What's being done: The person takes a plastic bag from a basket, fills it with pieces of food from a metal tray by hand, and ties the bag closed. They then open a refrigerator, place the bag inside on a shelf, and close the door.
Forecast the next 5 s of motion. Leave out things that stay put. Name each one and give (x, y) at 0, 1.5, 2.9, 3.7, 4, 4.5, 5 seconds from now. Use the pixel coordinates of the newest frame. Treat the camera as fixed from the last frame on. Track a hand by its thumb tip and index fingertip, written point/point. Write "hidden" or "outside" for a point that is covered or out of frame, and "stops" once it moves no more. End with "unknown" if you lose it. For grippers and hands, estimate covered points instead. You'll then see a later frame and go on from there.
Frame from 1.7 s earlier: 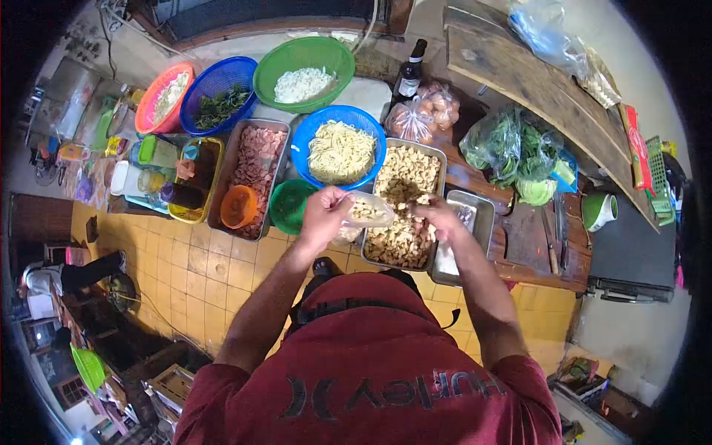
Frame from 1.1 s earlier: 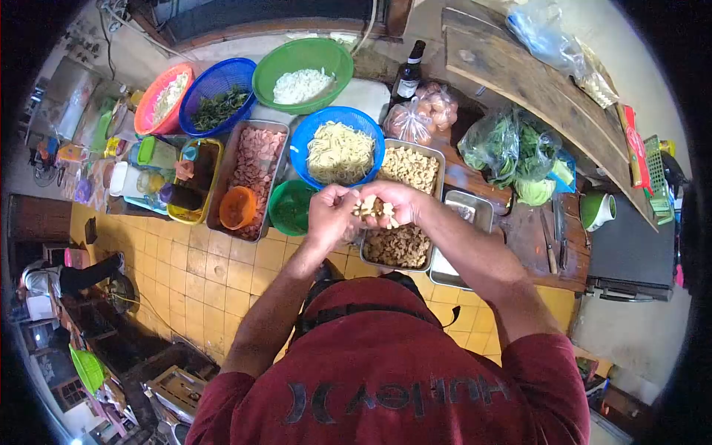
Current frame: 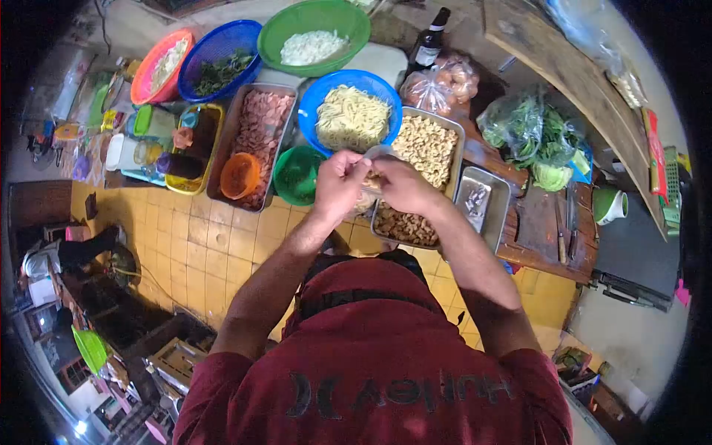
clear plastic bag: (368, 187) (336, 369) (330, 378) (337, 353) (335, 350) (354, 354) (340, 364)
left hand: (365, 160)/(363, 164) (316, 389)/(319, 390) (334, 397)/(338, 398) (336, 371)/(338, 373) (338, 371)/(339, 373) (350, 371)/(351, 374) (332, 384)/(332, 389)
right hand: (382, 185)/(366, 171) (469, 318)/(469, 318) (367, 298)/(370, 296) (340, 291)/(339, 288) (344, 288)/(343, 284) (339, 291)/(337, 287) (429, 312)/(430, 312)

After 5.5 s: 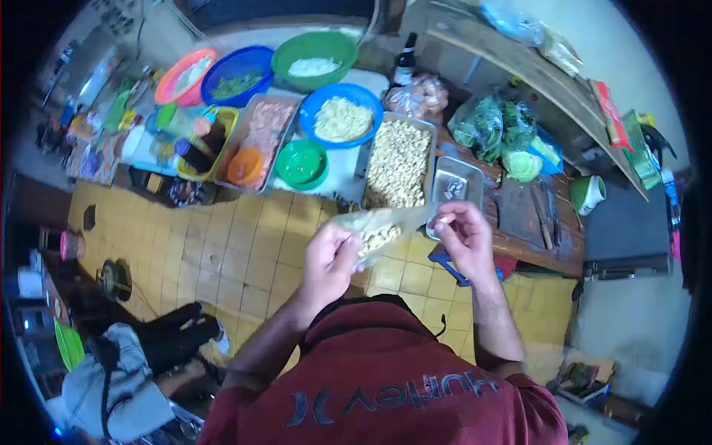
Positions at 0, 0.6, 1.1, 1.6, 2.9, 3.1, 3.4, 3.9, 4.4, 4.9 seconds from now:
clear plastic bag: (380, 231) (419, 173) (460, 115) (498, 93) (341, 205) (367, 187) (411, 158) (411, 163) (412, 169) (401, 152)
handful of pale food pieces: hidden hidden hidden hidden (396, 166) (410, 163) (455, 128) (423, 137) (409, 155) hidden
left hand: (357, 237)/(353, 246) (413, 137)/(409, 139) (441, 74)/(435, 70) (509, 61)/(497, 59) (302, 200)/(309, 203) (327, 178)/(331, 182) (391, 140)/(393, 151) (398, 144)/(400, 149) (390, 144)/(394, 149) (374, 132)/(376, 134)
right hand: (434, 225)/(435, 217) (454, 162)/(460, 170) (493, 77)/(491, 95) (538, 47)/(536, 65) (395, 174)/(393, 165) (404, 161)/(403, 156) (454, 115)/(450, 109) (418, 127)/(410, 124) (403, 141)/(392, 148) (445, 125)/(438, 117)

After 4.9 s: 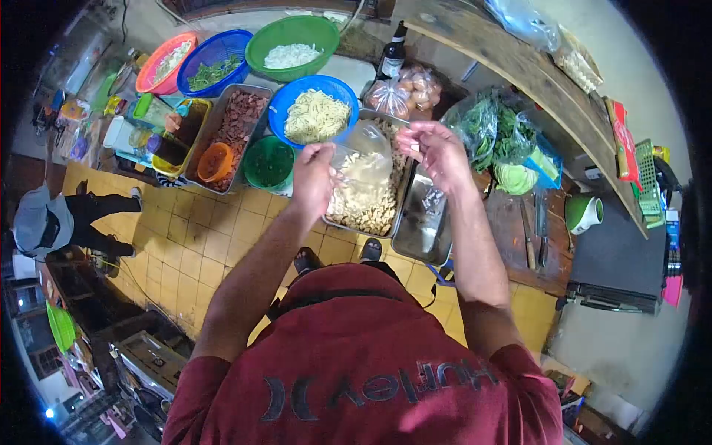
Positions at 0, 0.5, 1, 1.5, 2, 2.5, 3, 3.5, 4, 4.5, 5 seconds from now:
clear plastic bag: (360, 169) (310, 133) (289, 203) (371, 163) (367, 178) (366, 166) (373, 167) (369, 183) (476, 258) (525, 252) (539, 246)
handful of pale food pieces: hidden hidden (365, 195) (428, 145) (365, 160) hidden hidden hidden hidden hidden hidden
left hand: (332, 145)/(334, 147) (264, 118)/(270, 110) (256, 185)/(256, 185) (347, 149)/(349, 152) (348, 147)/(351, 151) (338, 138)/(343, 141) (348, 147)/(348, 150) (337, 144)/(332, 150) (485, 206)/(476, 207) (522, 217)/(522, 218) (531, 237)/(537, 227)
right hand: (417, 140)/(410, 130) (376, 215)/(359, 196) (365, 200)/(360, 187) (417, 118)/(412, 116) (363, 135)/(356, 143) (389, 141)/(381, 131) (403, 151)/(416, 162) (418, 181)/(421, 193) (528, 266)/(515, 284) (546, 259)/(538, 269) (552, 262)/(553, 257)

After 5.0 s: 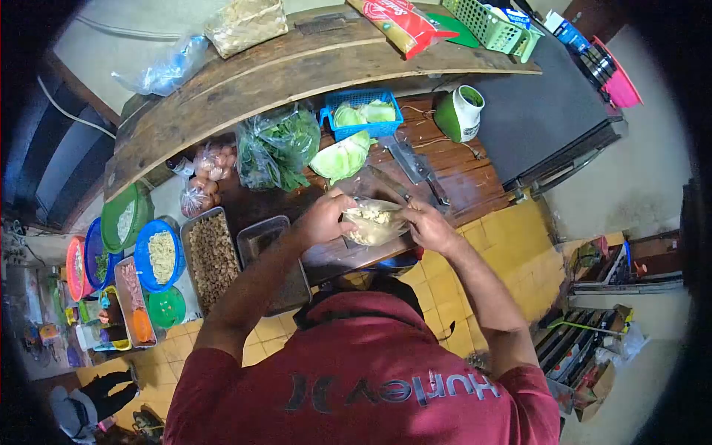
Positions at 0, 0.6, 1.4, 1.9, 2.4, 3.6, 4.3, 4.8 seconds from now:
clear plastic bag: (373, 221) (376, 218) (400, 232) (457, 181) (411, 167) (417, 216) (460, 202) (385, 182)
left hand: (352, 223)/(354, 207) (351, 215)/(348, 210) (374, 217)/(376, 227) (406, 180)/(411, 187) (392, 156)/(395, 171) (397, 210)/(398, 220) (397, 167)/(403, 179) (362, 172)/(366, 182)
right hand: (409, 220)/(404, 216) (403, 212)/(399, 205) (419, 218)/(422, 213) (453, 187)/(449, 192) (429, 162)/(428, 174) (432, 223)/(432, 219) (457, 174)/(449, 175) (403, 171)/(403, 177)

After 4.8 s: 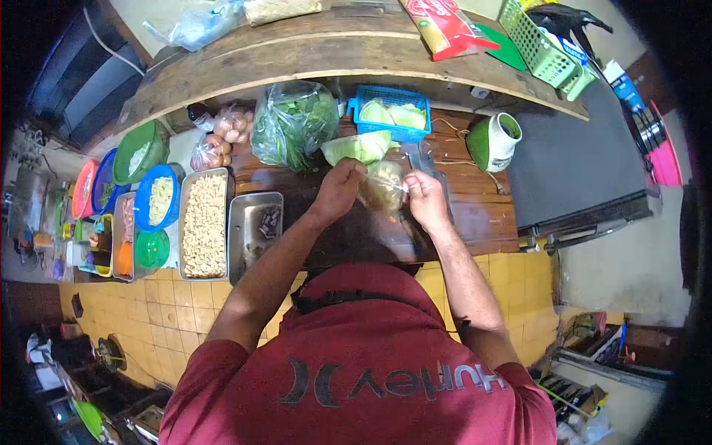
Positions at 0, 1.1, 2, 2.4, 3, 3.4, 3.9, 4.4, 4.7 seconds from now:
clear plastic bag: (383, 187) (375, 212) (372, 217) (371, 216) (367, 214) (366, 216) (372, 217) (370, 213) (370, 211)
left hand: (360, 170)/(364, 182) (373, 197)/(366, 187) (377, 198)/(374, 193) (372, 194)/(367, 193) (364, 194)/(361, 190) (365, 199)/(362, 193) (366, 199)/(366, 191) (359, 207)/(358, 201) (357, 205)/(355, 201)
right hand: (405, 180)/(404, 187) (394, 206)/(392, 200) (382, 191)/(381, 190) (382, 194)/(381, 195) (377, 197)/(376, 196) (371, 196)/(375, 190) (375, 200)/(376, 196) (378, 198)/(381, 198) (383, 197)/(387, 197)

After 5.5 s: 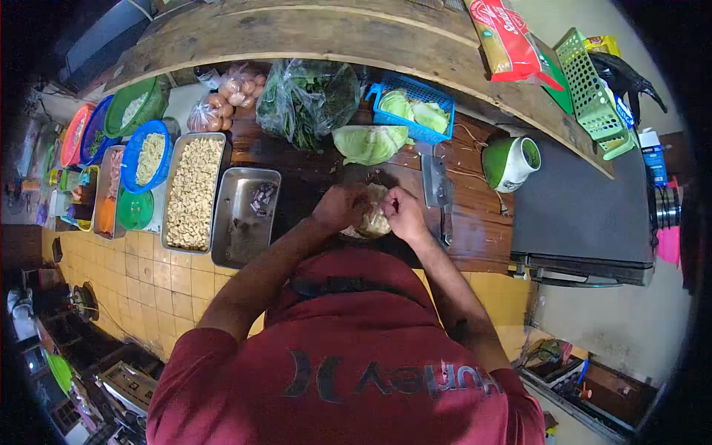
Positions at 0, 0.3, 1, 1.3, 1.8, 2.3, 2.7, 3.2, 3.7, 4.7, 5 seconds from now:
clear plastic bag: (372, 215) (369, 215) (373, 219) (372, 221) (375, 215) (373, 220) (372, 221) (374, 220) (376, 221) (360, 220) (364, 229)
left hand: (368, 209)/(365, 200) (363, 210)/(360, 204) (373, 196)/(367, 175) (374, 199)/(370, 174) (375, 200)/(373, 194) (379, 205)/(373, 202) (376, 205)/(374, 199) (378, 206)/(369, 199) (378, 208)/(377, 201) (354, 258)/(346, 229) (348, 288)/(342, 269)
right hand: (386, 206)/(387, 201) (388, 208)/(389, 207) (390, 202)/(386, 195) (384, 204)/(381, 200) (388, 199)/(390, 198) (384, 195)/(389, 193) (382, 202)/(382, 196) (382, 200)/(381, 203) (383, 201)/(384, 200) (367, 219)/(370, 198) (376, 222)/(379, 210)

